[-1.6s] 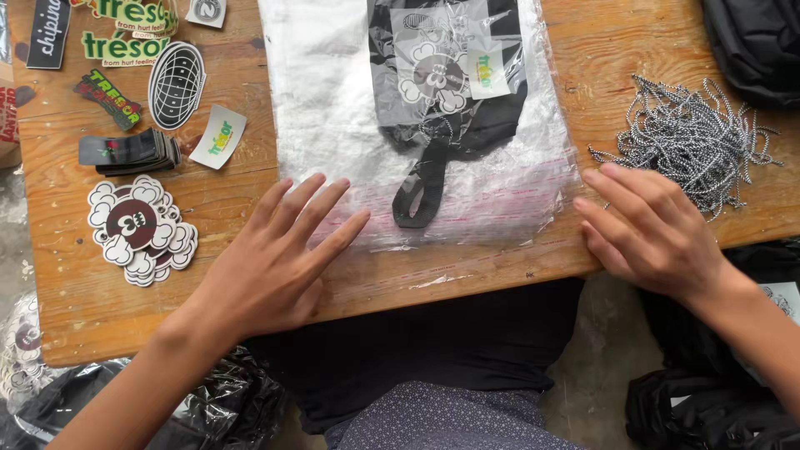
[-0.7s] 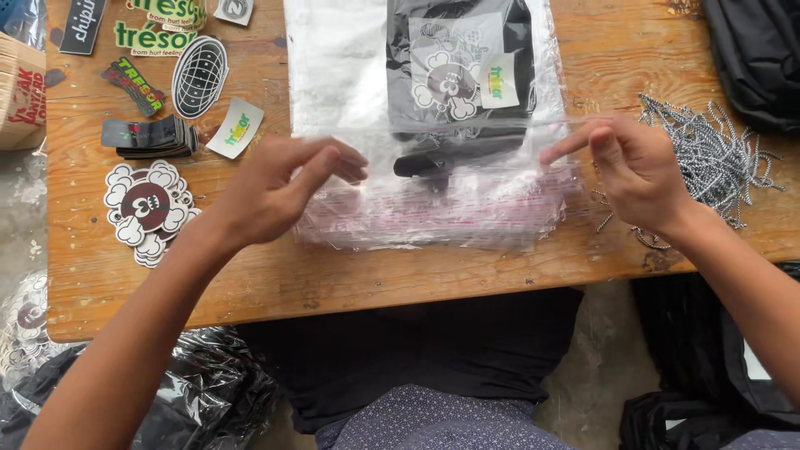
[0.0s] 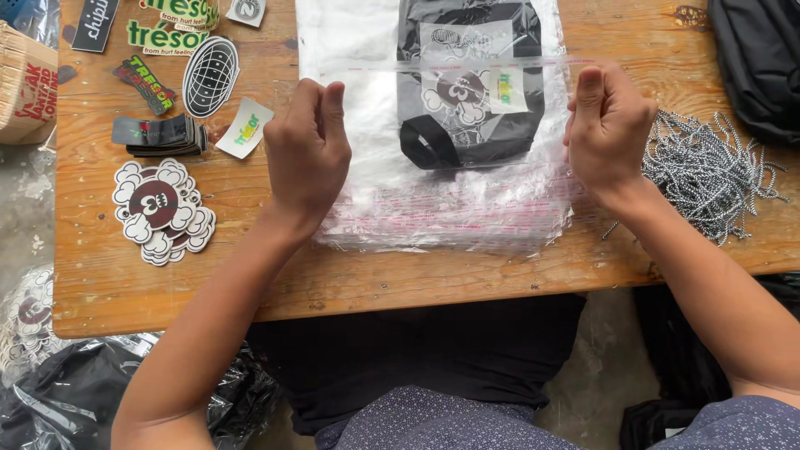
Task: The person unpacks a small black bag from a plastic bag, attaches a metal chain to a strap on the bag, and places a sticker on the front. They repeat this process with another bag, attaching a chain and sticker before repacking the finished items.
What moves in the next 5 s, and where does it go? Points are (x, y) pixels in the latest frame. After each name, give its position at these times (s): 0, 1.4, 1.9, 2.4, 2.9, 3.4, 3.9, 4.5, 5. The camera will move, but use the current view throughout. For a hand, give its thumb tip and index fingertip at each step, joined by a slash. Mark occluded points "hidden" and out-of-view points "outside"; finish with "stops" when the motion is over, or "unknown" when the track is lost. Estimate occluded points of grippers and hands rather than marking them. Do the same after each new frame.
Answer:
black pouch in clear plastic bag: (465, 87) (463, 88) (462, 85) (465, 90) (468, 89) (468, 90) (468, 91) (462, 74) (493, 45)
left hand: (336, 90)/(326, 123) (329, 91)/(317, 108) (334, 99)/(320, 111) (342, 112)/(322, 118) (339, 105)/(309, 96) (366, 188)/(418, 118) (391, 165)/(422, 113) (401, 138)/(419, 82) (314, 184)/(261, 105)
right hand: (587, 72)/(575, 101) (560, 67)/(577, 119) (506, 126)/(528, 72) (487, 157)/(517, 84) (484, 157)/(516, 87) (484, 157)/(515, 88) (480, 154)/(512, 88) (474, 139)/(471, 112) outside

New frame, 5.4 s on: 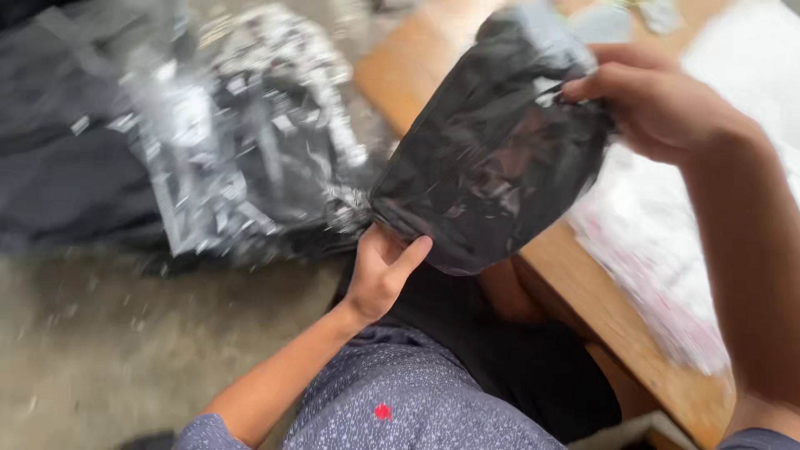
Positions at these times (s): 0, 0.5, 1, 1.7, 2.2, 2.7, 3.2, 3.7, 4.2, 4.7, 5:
black pouch in clear plastic bag: (490, 144) (272, 158) (272, 144) (264, 122) stops
left hand: (428, 241)/(429, 230) (271, 241)/(272, 245) (258, 211)/(285, 218) (271, 214)/(306, 244) (666, 419)/(661, 423) outside outside outside (784, 177)/(794, 174) (783, 143)/(799, 159) (762, 163)/(770, 169)
right hand: (574, 95)/(552, 84) (233, 98)/(242, 98) (184, 158)/(183, 94) (231, 125)/(218, 87) outside outside outside outside (752, 207)/outside outside (765, 203)/outside

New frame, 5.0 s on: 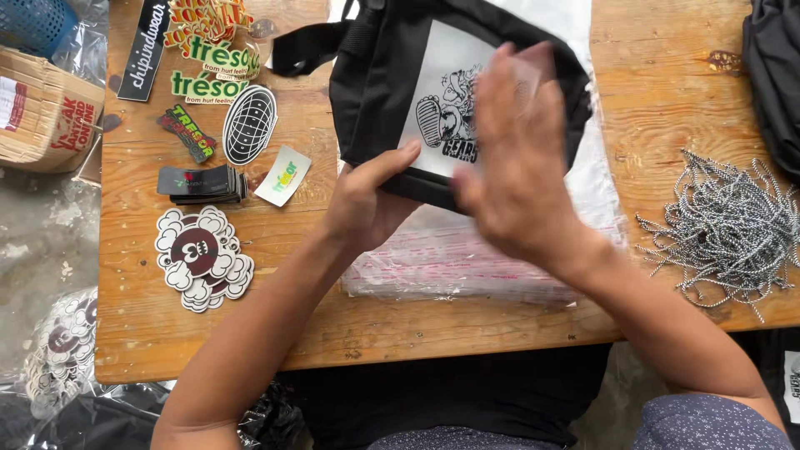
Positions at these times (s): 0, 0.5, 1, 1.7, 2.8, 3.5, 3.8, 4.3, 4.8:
black pouch with white cartoon patch: (460, 103) (485, 191) (478, 152) (477, 161) (469, 134) stops
silver ball chain: hidden hidden hidden hidden hidden hidden (694, 166) outside (679, 166)
left hand: (415, 143)/(427, 139) (386, 134)/(450, 125) (421, 183)/(441, 145) (382, 141)/(420, 99) (422, 155)/(405, 98) (623, 201)/(633, 181) (683, 208)/(691, 194) (757, 198)/(754, 175) (648, 199)/(615, 217)
right hand: (453, 168)/(476, 82) (538, 109)/(539, 84) (468, 190)/(487, 94) (576, 94)/(574, 87) (536, 137)/(547, 149) (723, 141)/(718, 141) (701, 160)/(700, 154) outside outside/(779, 95)

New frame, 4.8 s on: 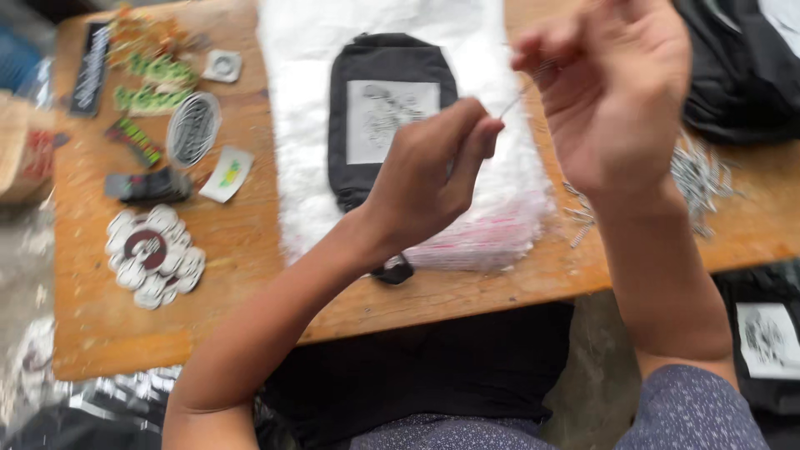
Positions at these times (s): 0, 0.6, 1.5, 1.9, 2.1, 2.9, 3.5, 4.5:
silver ball chain: (516, 100) hidden hidden hidden hidden (262, 199) (448, 132) (409, 147)
skull and crossbones tag: (145, 249) (145, 249) (137, 169) (175, 196) (170, 206) (226, 140) (370, 94) (376, 136)
skull and crossbones tag: hidden hidden hidden hidden (130, 230) (137, 268) stops
left hand: (489, 129)/(476, 154) (132, 333)/(149, 332) (106, 241)/(100, 204) (131, 228)/(127, 184) (115, 242)/(132, 224) (48, 245)/(18, 247) (366, 94)/(381, 92) (364, 141)/(365, 132)
right hand: outside/(583, 29) (119, 274)/(115, 237) (139, 180)/(157, 189) (170, 259)/(130, 164) (162, 236)/(184, 194) (212, 134)/(240, 160) (432, 66)/(443, 51) (394, 129)/(405, 129)

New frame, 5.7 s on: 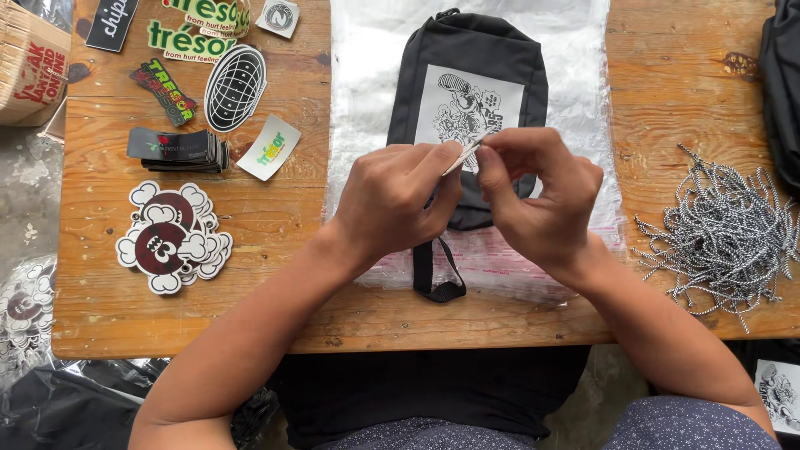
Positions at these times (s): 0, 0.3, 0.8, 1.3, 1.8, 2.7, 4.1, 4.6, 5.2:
silver ball chain: (485, 150) (472, 185) (508, 139) (519, 164) (487, 206) (477, 185) (476, 171) (463, 224) (448, 210)
skull and crossbones tag: (461, 155) (462, 160) (477, 154) (477, 174) (483, 182) (479, 198) (467, 185) (463, 170) (463, 170)
left hand: (451, 161)/(465, 155) (438, 148)/(463, 133) (449, 158)/(468, 140) (425, 201)/(446, 154) (436, 217)/(446, 213) (446, 180)/(430, 196) (446, 174)/(453, 172) (430, 241)/(442, 213) (424, 213)/(428, 203)
right hand: (482, 147)/(486, 141) (485, 154)/(472, 141) (540, 106)/(535, 99) (524, 132)/(528, 134) (496, 204)/(500, 206) (481, 189)/(480, 185) (487, 169)/(481, 166) (475, 232)/(471, 229) (460, 227)/(470, 225)

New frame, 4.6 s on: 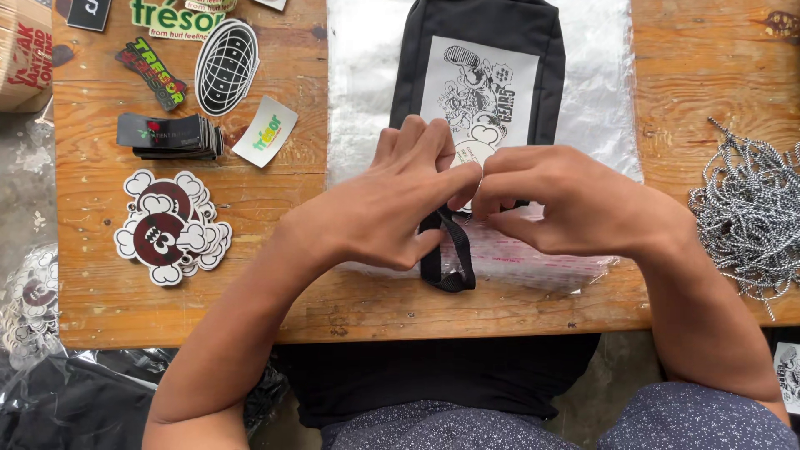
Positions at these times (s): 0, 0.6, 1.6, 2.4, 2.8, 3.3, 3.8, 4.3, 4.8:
silver ball chain: (472, 212) (456, 196) (482, 167) (492, 162) (503, 131) (506, 151) (474, 154) (478, 168) (488, 171)
skull and crossbones tag: (475, 153) (475, 153) (509, 193) (518, 176) (497, 162) (481, 160) (480, 187) (520, 198) (520, 208)
left hand: (437, 230)/(450, 200) (430, 201)/(434, 191) (462, 159)/(446, 169) (467, 160)/(452, 170) (441, 106)/(427, 119) (439, 123)/(439, 128) (438, 114)/(433, 112) (466, 126)/(462, 103) (479, 140)/(478, 139)
right hand: (485, 221)/(481, 218) (469, 214)/(480, 212) (474, 173)/(478, 162) (471, 165)/(470, 159) (517, 127)/(511, 109) (541, 119)/(534, 101) (502, 110)/(495, 106) (490, 114)/(483, 114) (483, 131)/(501, 120)

